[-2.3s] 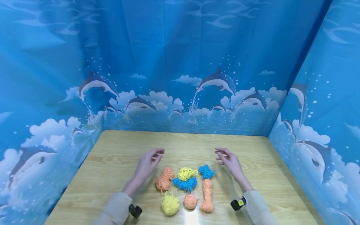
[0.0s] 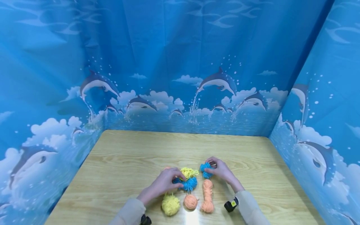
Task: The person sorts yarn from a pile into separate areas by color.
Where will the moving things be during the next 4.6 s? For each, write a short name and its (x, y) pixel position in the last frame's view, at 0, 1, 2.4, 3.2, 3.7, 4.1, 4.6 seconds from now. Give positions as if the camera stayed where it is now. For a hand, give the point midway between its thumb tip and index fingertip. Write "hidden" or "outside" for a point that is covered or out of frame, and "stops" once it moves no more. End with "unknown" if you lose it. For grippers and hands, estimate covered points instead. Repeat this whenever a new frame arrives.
small blue yarn bundle: (206, 170) (209, 156) (205, 144) (204, 144) (204, 146) stops
right hand: (205, 167) (208, 152) (205, 140) (204, 140) (204, 142) (205, 144) (205, 145)

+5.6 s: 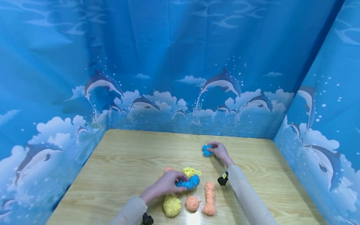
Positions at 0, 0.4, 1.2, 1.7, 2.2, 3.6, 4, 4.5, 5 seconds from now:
long blue yarn skein: (189, 182) (189, 180) (190, 175) (189, 170) (189, 162) (189, 144) stops
left hand: (188, 186) (187, 184) (187, 178) (186, 174) (186, 166) (187, 146) stops

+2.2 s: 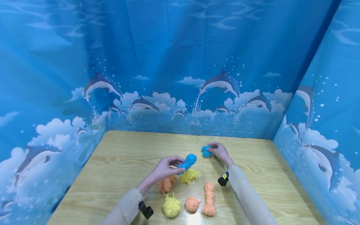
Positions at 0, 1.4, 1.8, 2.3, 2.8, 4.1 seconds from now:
long blue yarn skein: (188, 162) (188, 145) (188, 143) (188, 141) (189, 143) (194, 148)
left hand: (185, 166) (187, 146) (187, 144) (187, 144) (188, 146) (193, 151)

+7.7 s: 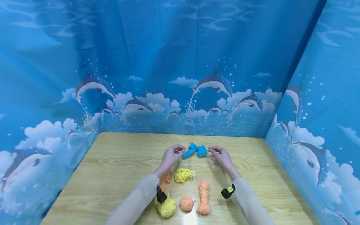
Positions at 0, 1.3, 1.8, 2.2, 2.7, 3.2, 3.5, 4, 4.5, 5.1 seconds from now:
left hand: (185, 150) (183, 162) (181, 168) (178, 175) (176, 190) (172, 199) (171, 203) stops
right hand: (209, 148) (200, 155) (194, 157) (189, 159) (183, 164) (180, 171) (179, 173) (179, 175) (179, 175) (178, 170)

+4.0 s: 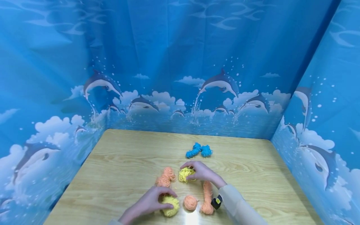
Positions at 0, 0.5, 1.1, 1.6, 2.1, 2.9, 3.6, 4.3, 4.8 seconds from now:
loose yellow yarn bundle: (186, 174) (187, 174) (186, 169) (184, 162) (181, 154) (175, 145) (171, 144) (170, 150) (169, 150)
left hand: (175, 203) (174, 204) (174, 204) (174, 204) (174, 204) (175, 206) (173, 213) stops
right hand: (183, 174) (183, 174) (183, 169) (181, 161) (178, 153) (172, 144) (169, 142) (169, 146) (169, 147)

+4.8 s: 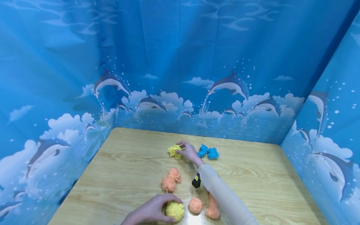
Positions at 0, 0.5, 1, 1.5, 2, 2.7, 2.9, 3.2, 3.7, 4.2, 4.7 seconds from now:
round yellow yarn ball: (175, 211) (174, 205) (169, 189) (162, 175) (159, 163) (159, 150) (159, 148) (161, 149) stops
left hand: (179, 213) (178, 207) (172, 191) (165, 176) (161, 163) (161, 150) (161, 148) (163, 148) (164, 150) (164, 148) (163, 144)

